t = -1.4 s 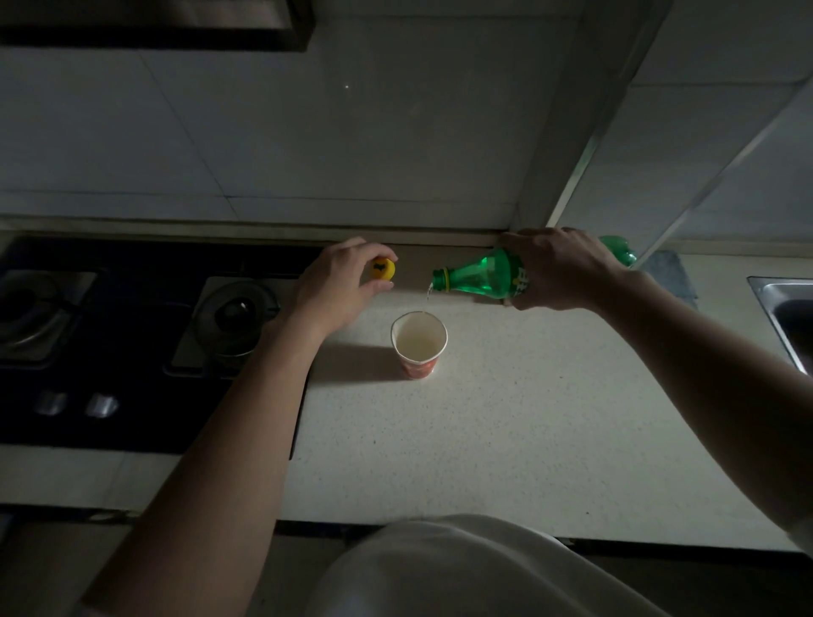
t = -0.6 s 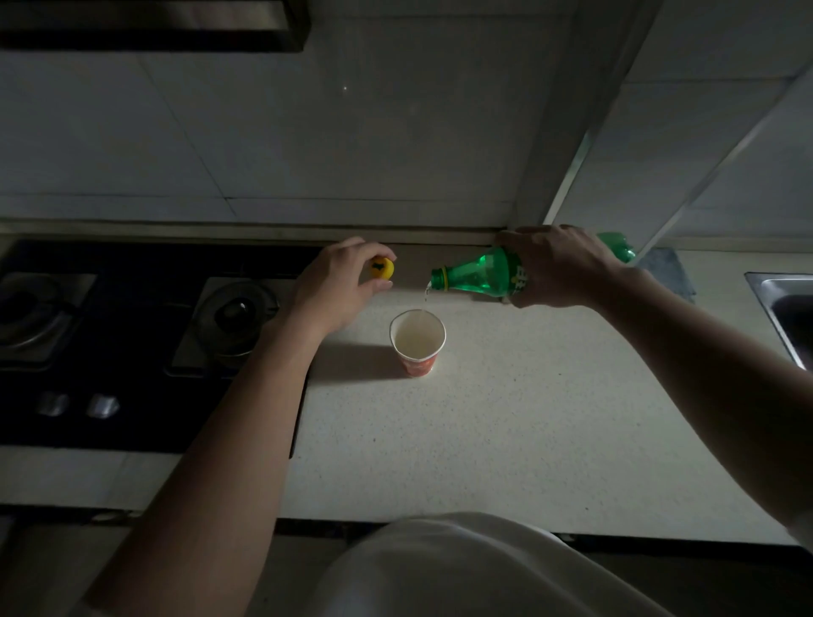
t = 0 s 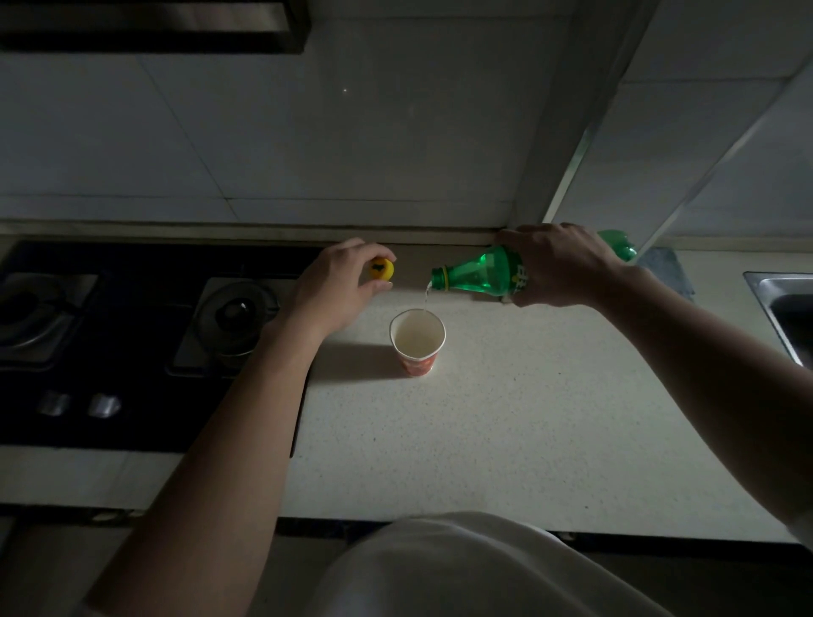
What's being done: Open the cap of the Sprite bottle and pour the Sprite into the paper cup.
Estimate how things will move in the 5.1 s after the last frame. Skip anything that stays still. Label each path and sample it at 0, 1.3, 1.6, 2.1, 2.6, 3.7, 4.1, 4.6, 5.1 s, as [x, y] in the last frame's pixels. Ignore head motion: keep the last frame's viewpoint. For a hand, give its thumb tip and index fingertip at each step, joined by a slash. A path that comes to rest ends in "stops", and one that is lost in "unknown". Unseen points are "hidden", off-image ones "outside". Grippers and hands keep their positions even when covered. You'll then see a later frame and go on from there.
green Sprite bottle: [533, 266] [537, 262] [537, 259] [538, 257] [539, 256] [540, 254] [539, 254] [526, 284] [531, 302]
yellow bottle cap: [382, 268] [380, 265] [378, 264] [378, 264] [380, 264] [379, 264] [380, 264] [392, 260] [449, 247]
left hand: [389, 285]/[392, 257] [388, 280]/[390, 254] [385, 279]/[388, 252] [387, 279]/[388, 253] [389, 280]/[391, 253] [387, 281]/[389, 254] [387, 279]/[389, 253] [403, 276]/[396, 251] [467, 256]/[450, 249]
right hand: [507, 297]/[494, 239] [507, 294]/[495, 234] [508, 294]/[495, 231] [506, 291]/[494, 229] [508, 288]/[496, 229] [511, 285]/[496, 225] [512, 283]/[499, 226] [503, 305]/[499, 260] [499, 321]/[515, 278]

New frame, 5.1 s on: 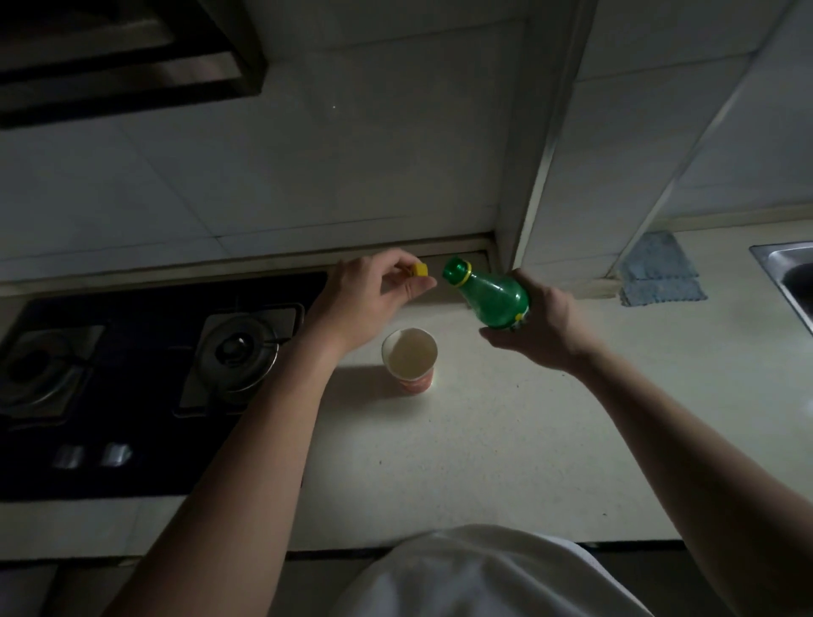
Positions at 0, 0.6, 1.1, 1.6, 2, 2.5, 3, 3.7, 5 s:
green Sprite bottle: [514, 312] [550, 301] [563, 294] [560, 290] [557, 293] [543, 324] [509, 369] [460, 408] [479, 407]
yellow bottle cap: [419, 270] [464, 266] [471, 282] [468, 271] [470, 264] [458, 297] [424, 353] [383, 372] [389, 388]
left hand: [436, 278]/[422, 270] [483, 272]/[464, 269] [495, 253]/[465, 297] [486, 240]/[463, 288] [482, 285]/[483, 255] [465, 310]/[460, 292] [433, 372]/[430, 346] [394, 384]/[385, 357] [391, 356]/[374, 377]
right hand: [484, 335]/[496, 289] [518, 319]/[530, 269] [523, 307]/[550, 262] [522, 302]/[547, 255] [525, 307]/[546, 257] [512, 340]/[527, 292] [480, 390]/[488, 341] [426, 427]/[437, 386] [448, 425]/[459, 382]

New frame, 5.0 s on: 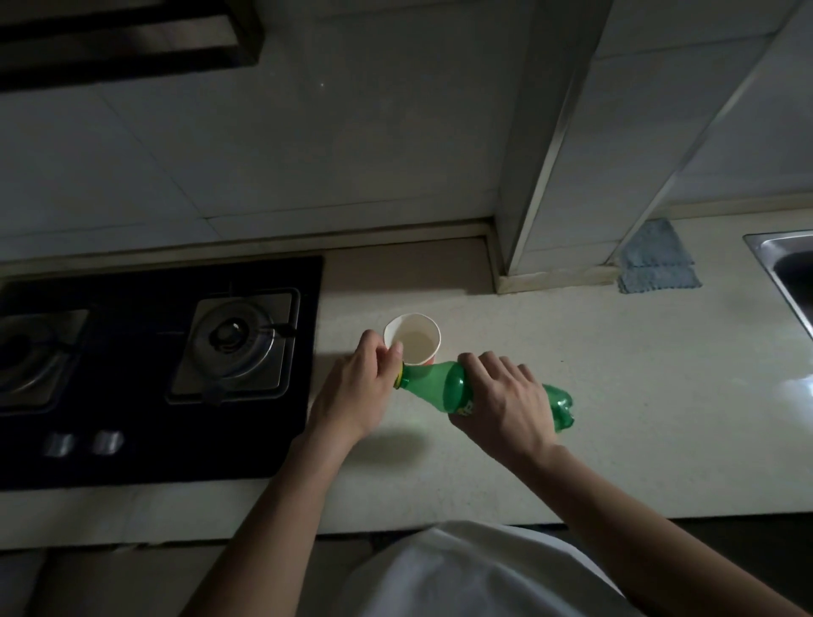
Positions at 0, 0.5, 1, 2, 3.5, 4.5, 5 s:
green Sprite bottle: [484, 393] [482, 379] [482, 380] [488, 358] [489, 338] [475, 368] [473, 352]
yellow bottle cap: [396, 374] [396, 355] [402, 353] [397, 338] [391, 318] [389, 320] hidden
left hand: [398, 342]/[381, 363] [398, 324]/[386, 342] [401, 328]/[397, 364] [395, 305]/[397, 353] [385, 277]/[385, 333] [386, 282]/[378, 335] [389, 283]/[377, 339]
right hand: [453, 410]/[464, 368] [449, 397]/[457, 355] [451, 397]/[457, 354] [457, 376]/[468, 325] [452, 357]/[465, 301] [438, 387]/[442, 343] [434, 369]/[445, 322]

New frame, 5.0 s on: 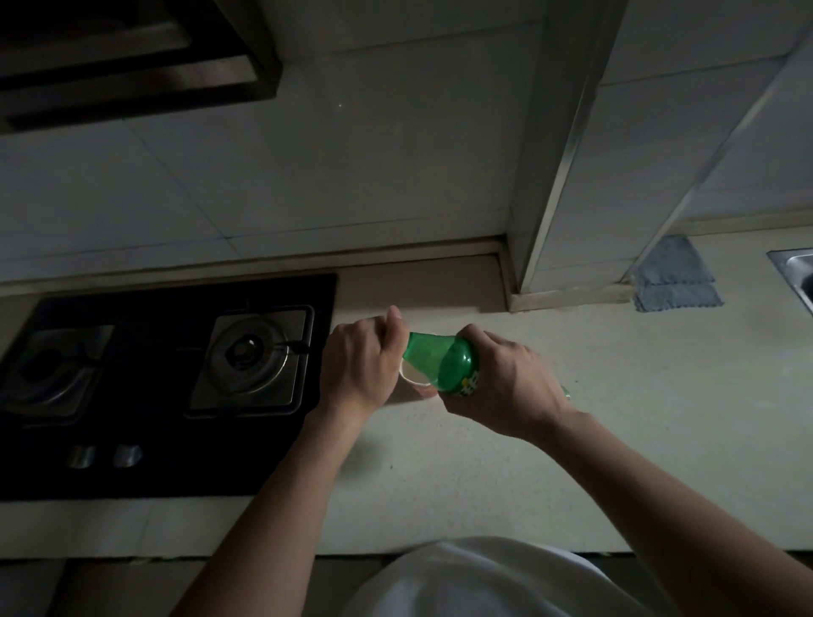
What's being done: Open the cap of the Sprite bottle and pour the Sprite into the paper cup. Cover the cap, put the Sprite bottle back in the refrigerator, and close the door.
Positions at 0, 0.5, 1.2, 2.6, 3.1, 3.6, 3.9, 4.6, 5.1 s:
green Sprite bottle: [483, 374] [456, 393] [435, 398] hidden hidden hidden hidden hidden hidden
left hand: [398, 306]/[386, 361] [389, 293]/[371, 348] [363, 289]/[344, 311] unknown
right hand: [443, 391]/[455, 344] [416, 402]/[432, 367] [415, 423]/[423, 361] unknown

